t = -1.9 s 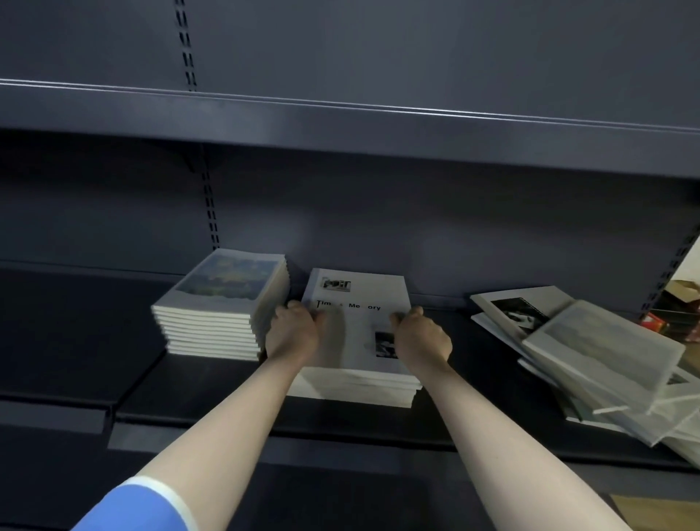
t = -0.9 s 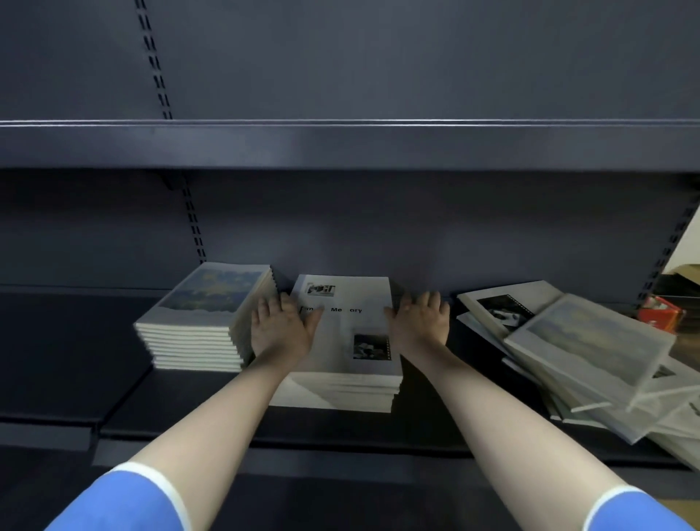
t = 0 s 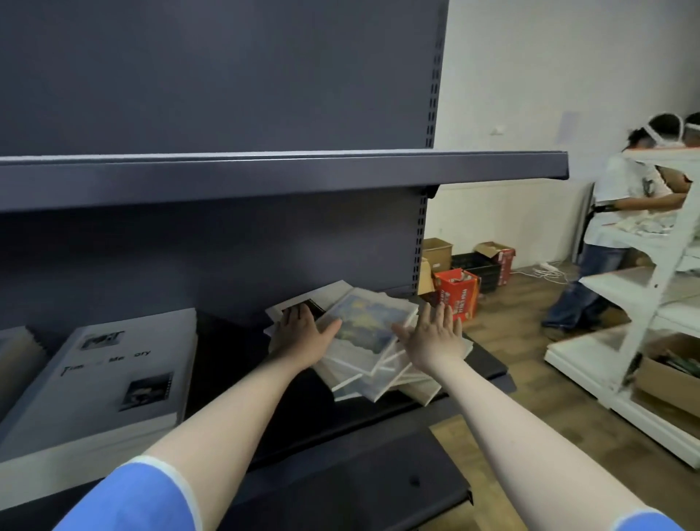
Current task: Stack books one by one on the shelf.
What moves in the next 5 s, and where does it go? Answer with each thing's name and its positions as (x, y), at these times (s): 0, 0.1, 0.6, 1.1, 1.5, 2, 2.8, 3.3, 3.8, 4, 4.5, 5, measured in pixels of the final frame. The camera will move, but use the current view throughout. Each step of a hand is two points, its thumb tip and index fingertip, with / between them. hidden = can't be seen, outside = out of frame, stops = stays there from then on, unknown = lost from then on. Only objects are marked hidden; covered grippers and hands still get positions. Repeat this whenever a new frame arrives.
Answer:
book with blue and yellow starry cover: (366, 327) (366, 327) (360, 329) (336, 309) (277, 312) (161, 336) outside outside outside outside outside outside
left hand: (338, 317)/(300, 301) (350, 322)/(310, 310) (353, 330)/(315, 325) (323, 313)/(296, 313) (258, 316)/(229, 317) (126, 343)/(95, 347) outside outside outside outside outside outside
right hand: (395, 320)/(432, 300) (401, 323)/(438, 307) (405, 322)/(426, 320) (354, 302)/(373, 310) (286, 302)/(307, 301) (164, 322)/(197, 310) outside/(25, 366) outside/(28, 353) outside/(23, 344) outside/(25, 339) outside/(32, 334) outside/(22, 339)

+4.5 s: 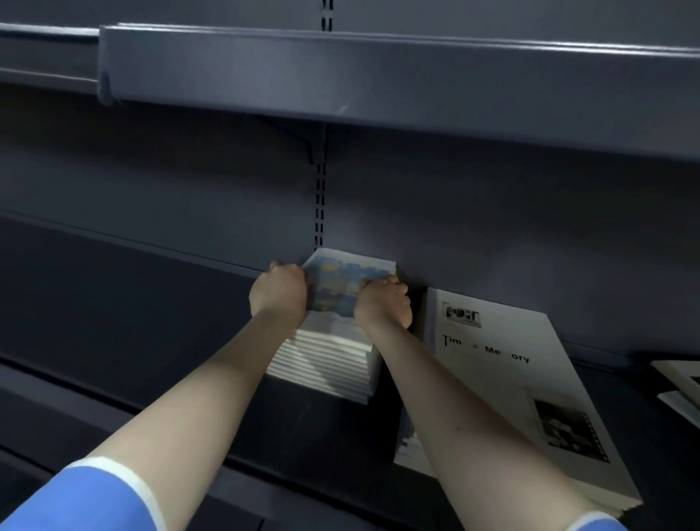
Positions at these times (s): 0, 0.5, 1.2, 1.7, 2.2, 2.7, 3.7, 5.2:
book with blue and yellow starry cover: (337, 293) (338, 292) (316, 282) stops
white Time Memory book with two dark photos: (682, 374) (682, 374) (682, 374) (682, 374) (671, 410) (677, 412) (663, 373) (485, 365)
left hand: (285, 278)/(285, 276) (298, 269)/(290, 284) (397, 242)/(357, 214) (658, 331)/(581, 277) outside outside outside (437, 329)/(418, 345)
right hand: (372, 279)/(400, 280) (370, 277)/(393, 282) (450, 279)/(478, 264) outside outside outside outside (548, 353)/(557, 344)

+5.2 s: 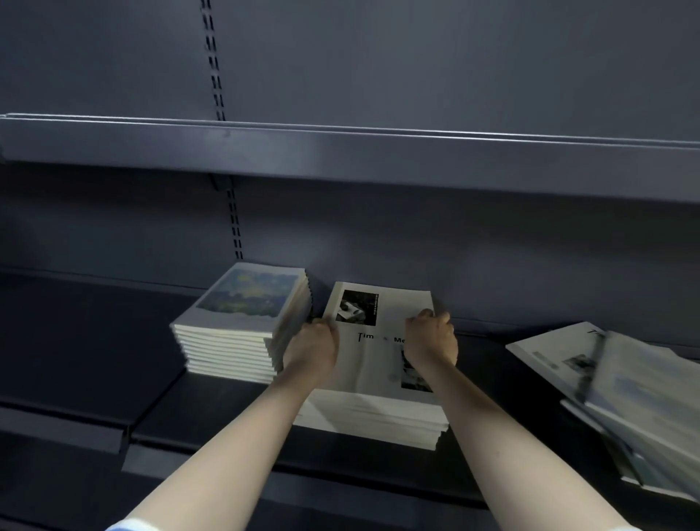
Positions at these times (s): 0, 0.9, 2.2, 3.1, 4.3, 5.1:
pale blue Fine Day book: (654, 396) (654, 396) (653, 405) (611, 353) (304, 313) (253, 311)
left hand: (327, 314)/(320, 331) (371, 317)/(339, 303) (651, 396)/(582, 370) (620, 373)/(583, 352) (286, 324)/(261, 305) (221, 312)/(198, 305)
right hand: (418, 323)/(430, 317) (487, 324)/(511, 311) outside (637, 346)/(651, 365) (310, 292)/(347, 295) (265, 289)/(305, 288)

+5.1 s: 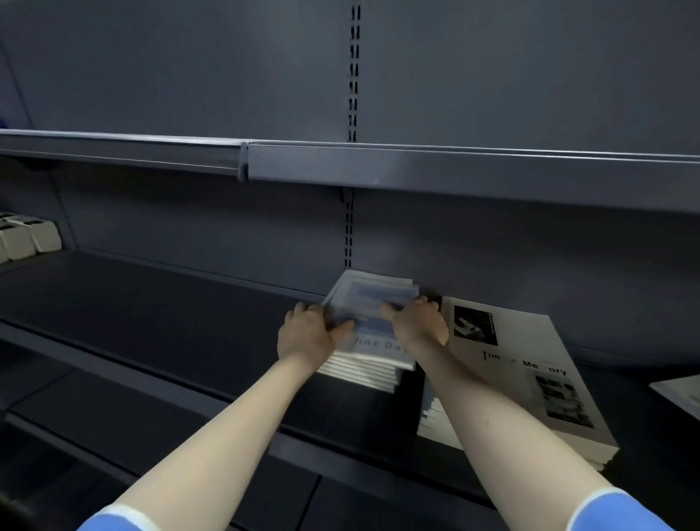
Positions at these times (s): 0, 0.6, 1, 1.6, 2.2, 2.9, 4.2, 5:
pale blue Fine Day book: (372, 319) (365, 303) stops
white book with photo collage: (680, 394) (680, 394) (680, 394) (680, 394) (680, 394) (644, 435) (581, 387) (492, 386)
left hand: (352, 317)/(324, 308) (337, 295)/(330, 307) (338, 290)/(328, 305) (348, 289)/(320, 284) (574, 332)/(511, 303) outside (635, 360)/(602, 359) (469, 349)/(440, 340)
right hand: (386, 298)/(419, 300) (384, 285)/(416, 286) (386, 282)/(415, 285) (448, 296)/(464, 295) outside outside outside (542, 349)/(577, 352)

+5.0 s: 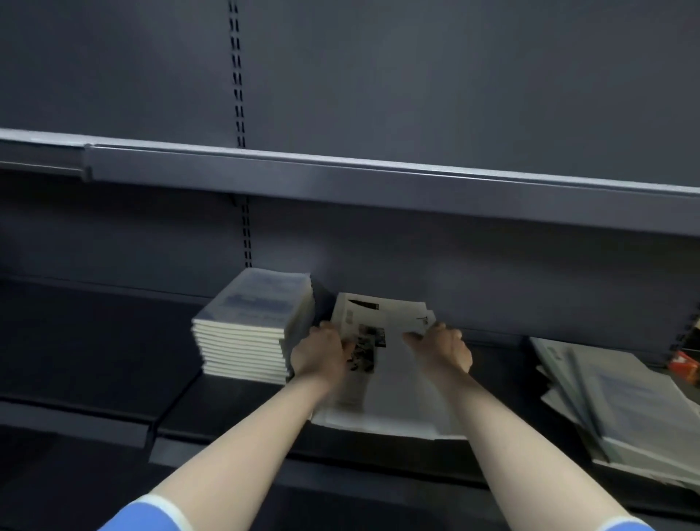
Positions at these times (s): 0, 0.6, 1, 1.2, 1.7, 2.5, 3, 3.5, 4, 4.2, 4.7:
white book with photo collage: (385, 369) (377, 353) (379, 347) (377, 347) (380, 344) (385, 340) stops
second pale blue book: (640, 411) (640, 411) (640, 411) (640, 411) (640, 411) (640, 411) (606, 407) (609, 408) (593, 405) (575, 388) (508, 332)
left hand: (348, 335)/(326, 330) (344, 316)/(324, 322) (336, 311)/(325, 316) (337, 310)/(325, 316) (333, 309)/(327, 308) (503, 334)/(471, 322) (606, 390)/(557, 378) (634, 411)/(569, 384) (610, 401)/(568, 388) (571, 365)/(545, 356) (491, 307)/(479, 310)
right hand: (410, 329)/(438, 329) (410, 315)/(432, 318) (413, 309)/(428, 315) (415, 308)/(427, 314) (413, 308)/(429, 313) (582, 359)/(602, 362) (680, 403)/outside (653, 394)/(686, 410) (627, 394)/(655, 402) (601, 376)/(629, 389) (525, 319)/(544, 332)

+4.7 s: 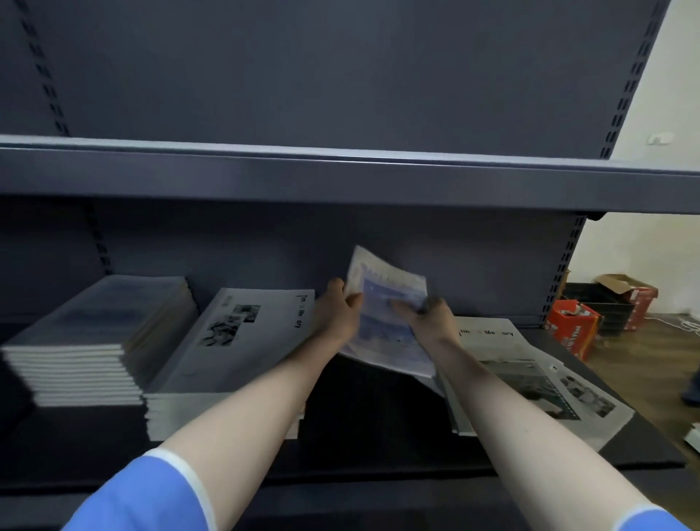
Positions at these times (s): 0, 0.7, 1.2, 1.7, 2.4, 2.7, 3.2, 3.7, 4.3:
second pale blue book: (385, 314) (227, 297) (140, 310) (124, 319) (126, 312) (126, 311) (120, 306) (99, 308) (99, 308)
left hand: (356, 292)/(346, 296) (188, 287)/(166, 284) (90, 301)/(62, 305) (68, 309)/(41, 317) (68, 299)/(56, 319) (70, 296)/(62, 315) (57, 298)/(50, 302) (178, 282)/(153, 277) (293, 303)/(263, 287)
right hand: (393, 300)/(414, 311) (229, 272)/(266, 271) (138, 282)/(185, 280) (130, 296)/(173, 296) (142, 286)/(182, 287) (148, 285)/(184, 288) (156, 283)/(191, 284) (257, 291)/(284, 290) (376, 309)/(397, 310)

